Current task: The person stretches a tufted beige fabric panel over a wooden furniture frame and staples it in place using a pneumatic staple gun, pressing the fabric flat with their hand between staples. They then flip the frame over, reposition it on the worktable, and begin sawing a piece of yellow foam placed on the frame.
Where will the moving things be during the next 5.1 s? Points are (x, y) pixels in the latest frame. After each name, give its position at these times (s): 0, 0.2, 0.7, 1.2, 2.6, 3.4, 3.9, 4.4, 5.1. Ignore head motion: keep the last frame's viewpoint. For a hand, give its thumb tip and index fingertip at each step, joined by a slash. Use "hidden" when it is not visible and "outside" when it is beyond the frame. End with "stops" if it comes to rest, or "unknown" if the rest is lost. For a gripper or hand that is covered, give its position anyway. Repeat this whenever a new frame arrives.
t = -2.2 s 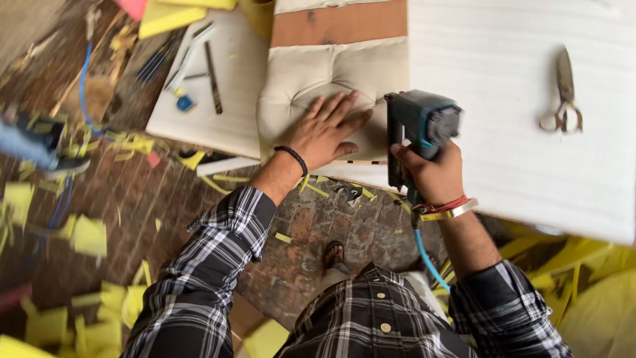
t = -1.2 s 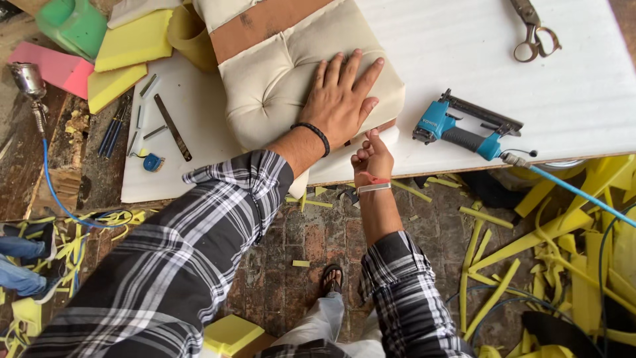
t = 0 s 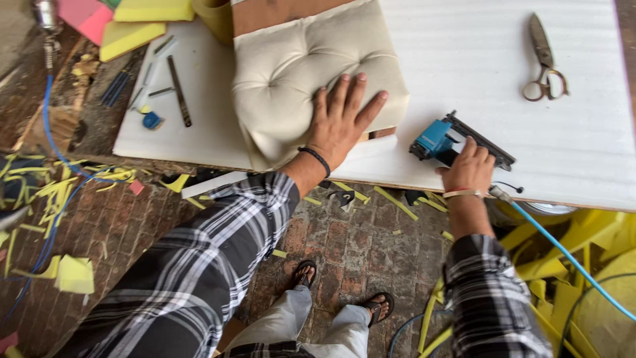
blue pneumatic staple gun: (459, 147) (454, 148) (396, 159) (386, 160) (457, 147) (446, 162) stops
padded wooden furniture frame: (310, 45) (310, 45) (310, 45) (310, 45) (310, 45) (315, 38) (332, 50) (329, 13) outside
tufted beige fabric panel: (316, 82) (315, 82) (315, 81) (319, 79) (320, 74) (340, 98) (357, 111) (346, 77) (327, 67)
left hand: (359, 116)/(383, 93) (362, 115)/(382, 90) (358, 115)/(384, 90) (334, 120)/(345, 77) (339, 119)/(348, 74) (273, 112)/(270, 91) (297, 130)/(313, 148) (277, 112)/(298, 117) (265, 53)/(256, 44)
right hand: (434, 172)/(473, 136) (436, 170)/(458, 131) (392, 183)/(383, 146) (382, 183)/(380, 155) (433, 162)/(446, 124) (312, 147)/(324, 104) (317, 174)/(331, 115) (306, 127)/(344, 55) (346, 140)/(369, 114)

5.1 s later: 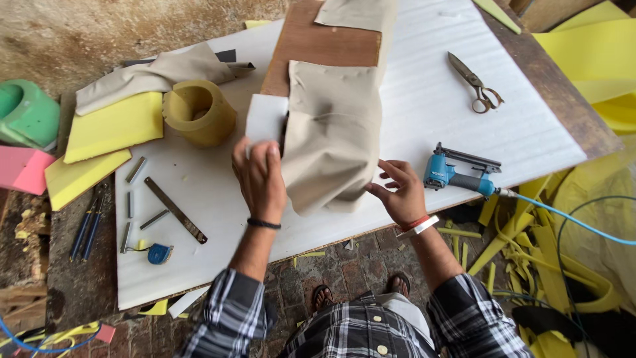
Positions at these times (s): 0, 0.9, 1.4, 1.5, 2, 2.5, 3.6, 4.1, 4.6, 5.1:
blue pneumatic staple gun: (460, 171) (460, 171) (460, 171) (460, 171) (460, 171) (460, 171) (465, 223) (416, 190) (414, 199) (423, 179)
padded wooden furniture frame: (326, 85) (326, 89) (342, 96) (359, 89) (368, 81) stops
tufted beige fabric panel: (333, 137) (332, 137) (347, 145) (373, 140) (392, 136) (391, 136) (389, 127) (392, 128) (394, 130) (370, 95)
left hand: (281, 145)/(267, 140) (303, 164)/(252, 144) (325, 183)/(286, 166) (357, 185)/(312, 164) (348, 188)/(315, 161) (366, 183)/(381, 174) (362, 186)/(373, 177) (375, 189)/(383, 182) (372, 192)/(380, 184) (352, 190)/(365, 156)
right hand: (364, 188)/(375, 161) (330, 147)/(334, 101) (348, 171)/(402, 128) (376, 167)/(433, 113) (364, 200)/(364, 173) (380, 220)/(368, 188) (446, 229)/(453, 230) (402, 208)/(409, 203) (400, 218)/(409, 205) (418, 188)/(404, 155)

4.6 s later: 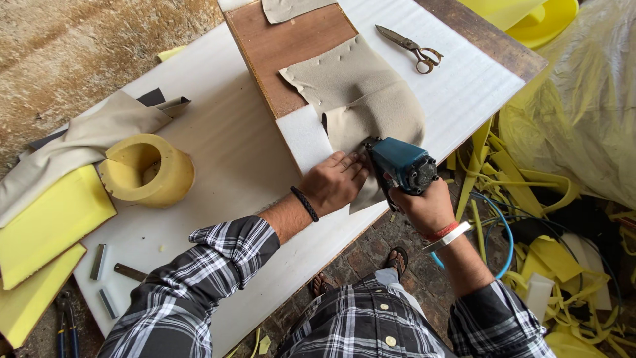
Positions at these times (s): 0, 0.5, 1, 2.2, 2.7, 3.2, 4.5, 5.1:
blue pneumatic staple gun: (399, 169) (408, 148) (323, 105) (200, 188) (304, 190) (452, 173) (457, 193) (394, 175)
tufted beige fabric panel: (363, 111) (337, 85) (337, 85) (337, 85) (337, 85) (337, 85) (363, 110) (358, 107)
strip of staples: (141, 302) (141, 302) (141, 302) (120, 284) (208, 197) hidden hidden hidden
left hand: (358, 178)/(362, 168) (345, 184)/(345, 146) (290, 184)/(270, 179) (165, 280)/(159, 281) (276, 201)/(264, 196) (411, 177)/(417, 166) (385, 121)/(390, 119) (356, 179)/(357, 174)
right hand: (393, 192)/(396, 177) (408, 158)/(380, 132) (338, 110)/(306, 91) (224, 185)/(210, 177) (333, 206)/(305, 179) (461, 195)/(439, 166) (450, 216)/(435, 176) (384, 199)/(384, 189)

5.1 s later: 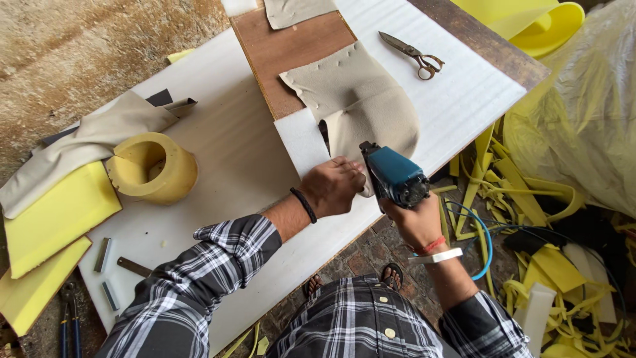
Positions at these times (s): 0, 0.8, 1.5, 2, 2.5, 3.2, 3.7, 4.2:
blue pneumatic staple gun: (395, 177) (392, 175) (453, 203) (428, 192) (468, 210) (438, 109) (460, 96) (460, 96)
tufted beige fabric panel: (360, 109) (361, 108) (366, 113) (359, 106) (353, 119) (350, 111) (345, 103) (347, 106)
left hand: (357, 180)/(359, 175) (361, 183)/(361, 179) (358, 91)/(362, 84) (336, 132)/(322, 90) (354, 198)/(366, 200) (365, 168)/(349, 150) (322, 135)/(326, 136) (342, 141)/(329, 145)
right hand: (385, 201)/(385, 190) (391, 199)/(394, 193) (422, 215)/(416, 189) (394, 211)/(385, 186) (425, 226)/(417, 198) (410, 133)/(422, 110) (388, 107)/(386, 94) (372, 130)/(372, 121)

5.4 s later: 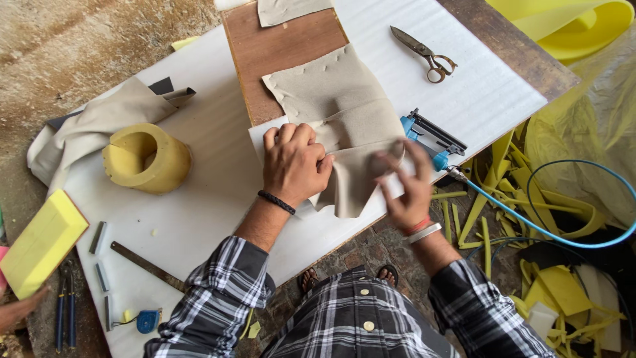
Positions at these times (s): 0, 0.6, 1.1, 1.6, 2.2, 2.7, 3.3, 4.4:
blue pneumatic staple gun: (431, 141) (416, 137) (373, 195) (369, 193) (374, 203) (388, 208) (428, 146) (437, 160)
tufted beige fabric panel: (348, 121) (339, 117) (347, 117) (350, 116) (349, 117) (348, 118) (331, 117) (331, 116)
left hand: (331, 158)/(317, 164) (326, 153)/(314, 159) (339, 157)/(326, 161) (344, 156)/(331, 157) (343, 157)/(327, 157) (339, 154)/(321, 160) (354, 207)/(336, 204) (319, 188)/(288, 174)
right hand: (377, 179)/(385, 153) (410, 158)/(427, 131) (381, 223)/(386, 212) (377, 217)/(378, 200) (373, 226)/(377, 208) (379, 230)/(384, 213) (416, 160)/(426, 129) (353, 170)/(340, 168)

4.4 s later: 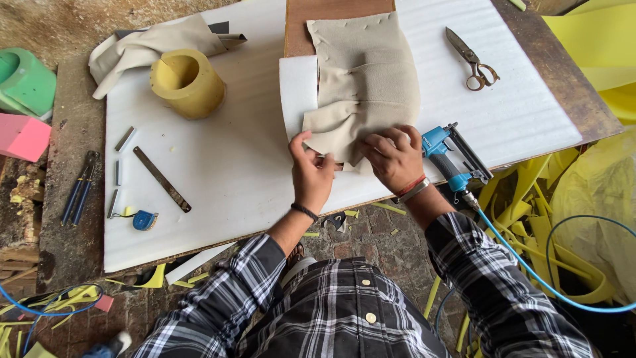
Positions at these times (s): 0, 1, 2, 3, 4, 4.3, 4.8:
blue pneumatic staple gun: (452, 159) (449, 152) (394, 196) (363, 175) (397, 211) (390, 205) (379, 196)
left hand: (331, 156)/(307, 134) (346, 150)/(351, 146) (355, 153)/(350, 154) (347, 158)/(351, 161) (364, 151)/(357, 140) (358, 139)/(347, 140) (356, 143)/(347, 141)
right hand: (368, 148)/(356, 141) (427, 168)/(443, 151) (390, 216)/(397, 193) (365, 201)/(376, 175) (381, 224)/(391, 222) (376, 219)/(388, 217) (367, 209)/(377, 202)

